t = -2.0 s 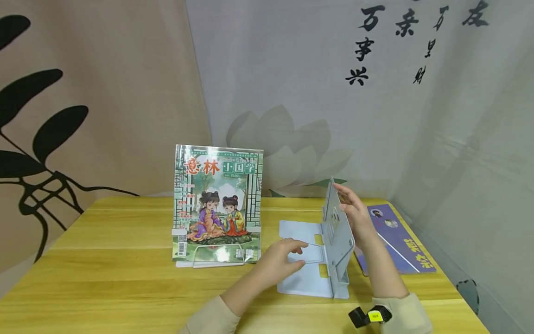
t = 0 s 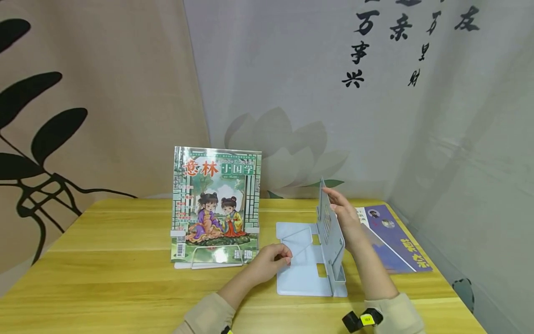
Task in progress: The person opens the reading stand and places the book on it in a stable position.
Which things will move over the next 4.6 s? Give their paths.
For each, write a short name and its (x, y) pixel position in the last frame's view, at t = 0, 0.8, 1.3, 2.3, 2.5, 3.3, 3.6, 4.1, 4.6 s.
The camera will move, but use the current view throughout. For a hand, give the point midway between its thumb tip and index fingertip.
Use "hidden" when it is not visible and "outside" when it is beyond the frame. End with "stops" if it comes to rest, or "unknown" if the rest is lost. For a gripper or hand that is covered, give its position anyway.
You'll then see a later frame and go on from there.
light blue folding reading stand: (326, 245) (318, 246) (315, 246) (312, 248) (313, 248) (315, 248) (315, 247) (319, 255) (315, 253)
left hand: (286, 260) (287, 260) (286, 260) (287, 262) (287, 262) (291, 249) (302, 250) (292, 242) (277, 220)
right hand: (321, 198) (296, 201) (292, 203) (286, 207) (286, 207) (286, 190) (285, 192) (305, 198) (325, 211)

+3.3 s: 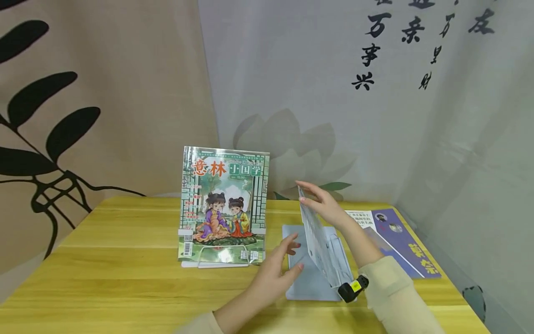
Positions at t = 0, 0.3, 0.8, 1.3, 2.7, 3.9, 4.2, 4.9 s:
light blue folding reading stand: (322, 250) (323, 250) (326, 258) (321, 256) (311, 224) stops
left hand: (298, 250) (310, 252) (300, 244) (284, 221) (283, 193) (303, 241) (320, 253) (355, 260)
right hand: (293, 191) (292, 194) (312, 200) (333, 213) (330, 195) (348, 230) (367, 237) (404, 242)

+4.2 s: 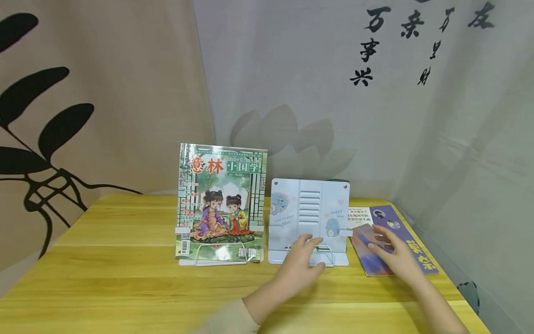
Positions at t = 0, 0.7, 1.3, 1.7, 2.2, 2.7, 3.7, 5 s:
purple and white book: (390, 238) (389, 238) (390, 240) (393, 250) (395, 253) (402, 255) (387, 234) (341, 186)
left hand: (319, 250) (354, 257) (364, 261) (365, 264) (366, 266) (367, 264) (347, 237) (295, 185)
right hand: (365, 234) (402, 239) (404, 245) (405, 248) (403, 249) (407, 244) (416, 222) (370, 182)

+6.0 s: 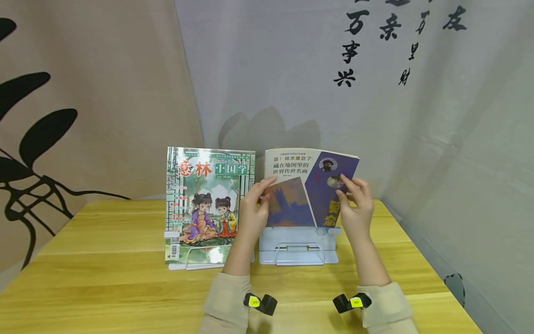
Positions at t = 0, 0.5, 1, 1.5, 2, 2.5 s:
purple and white book: (307, 188) (302, 197) (299, 205) (298, 214) stops
left hand: (269, 186) (266, 189) (267, 194) (267, 198) (267, 199) (267, 207)
right hand: (334, 185) (326, 188) (323, 193) (321, 198) (320, 200) (321, 205)

